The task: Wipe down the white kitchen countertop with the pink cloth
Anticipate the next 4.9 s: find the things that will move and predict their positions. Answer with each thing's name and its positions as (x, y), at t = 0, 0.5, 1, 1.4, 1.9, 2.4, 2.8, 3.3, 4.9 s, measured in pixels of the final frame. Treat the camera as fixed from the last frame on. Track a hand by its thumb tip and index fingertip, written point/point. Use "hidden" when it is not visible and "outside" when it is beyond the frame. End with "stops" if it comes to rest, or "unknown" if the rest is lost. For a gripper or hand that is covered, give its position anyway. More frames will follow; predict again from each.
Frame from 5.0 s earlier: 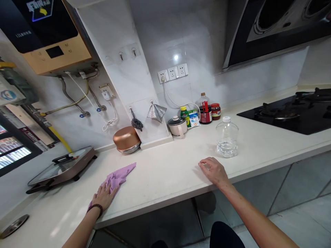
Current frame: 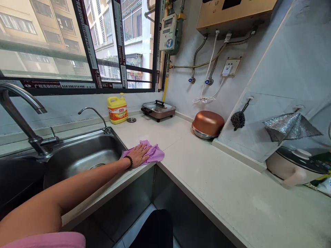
pink cloth: (150, 153) (135, 132) (184, 140) (270, 195) (271, 207) (173, 149) (193, 169) outside hidden
left hand: (149, 155)/(151, 147) (141, 130)/(133, 128) (196, 144)/(189, 137) (284, 208)/(268, 185) (282, 222)/(272, 199) (174, 157)/(176, 150) (194, 176)/(196, 165) outside unknown

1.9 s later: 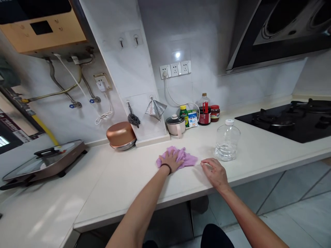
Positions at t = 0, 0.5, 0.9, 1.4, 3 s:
pink cloth: (178, 157) (99, 189) (129, 186) (197, 157) hidden
left hand: (183, 161)/(178, 152) (105, 197)/(105, 186) (132, 192)/(131, 179) (209, 166)/(204, 154) unknown
right hand: (203, 164)/(201, 165) (213, 162)/(207, 159) (217, 164)/(211, 157) (217, 164)/(212, 156) (211, 161)/(205, 160)

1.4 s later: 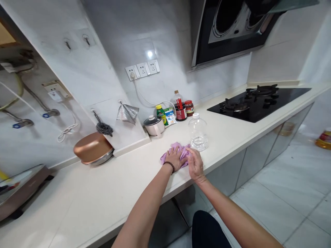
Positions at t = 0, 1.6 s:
right hand: (190, 157)/(186, 150) (185, 155)/(181, 154)

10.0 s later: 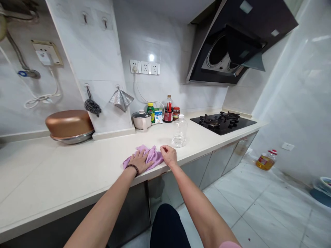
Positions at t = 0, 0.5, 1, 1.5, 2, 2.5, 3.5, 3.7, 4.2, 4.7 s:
pink cloth: (146, 157) (109, 167) (59, 179) (147, 159) (112, 165) (69, 173) (126, 141) (115, 145) (81, 154) (81, 160)

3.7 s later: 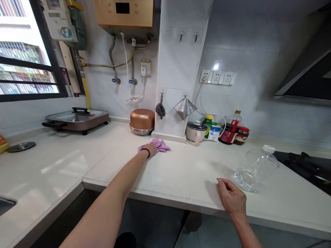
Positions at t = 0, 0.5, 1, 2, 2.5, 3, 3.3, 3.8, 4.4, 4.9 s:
pink cloth: (167, 149) (144, 149) (143, 154) (141, 158) (141, 159) (141, 159) (141, 159) (140, 159) (142, 155) (194, 162)
clear plastic bottle with white cap: (257, 169) (257, 169) (257, 169) (257, 169) (236, 162) (204, 156) (223, 160) (276, 174) (294, 184) (294, 184)
right hand: (219, 180)/(218, 182) (218, 180)/(216, 181) (218, 180)/(216, 182) (252, 175)/(292, 181) (230, 164)/(245, 148) (206, 160)/(194, 146) (223, 163)/(215, 148) (263, 169)/(288, 165) (279, 200)/(296, 197) (244, 188)/(246, 179)

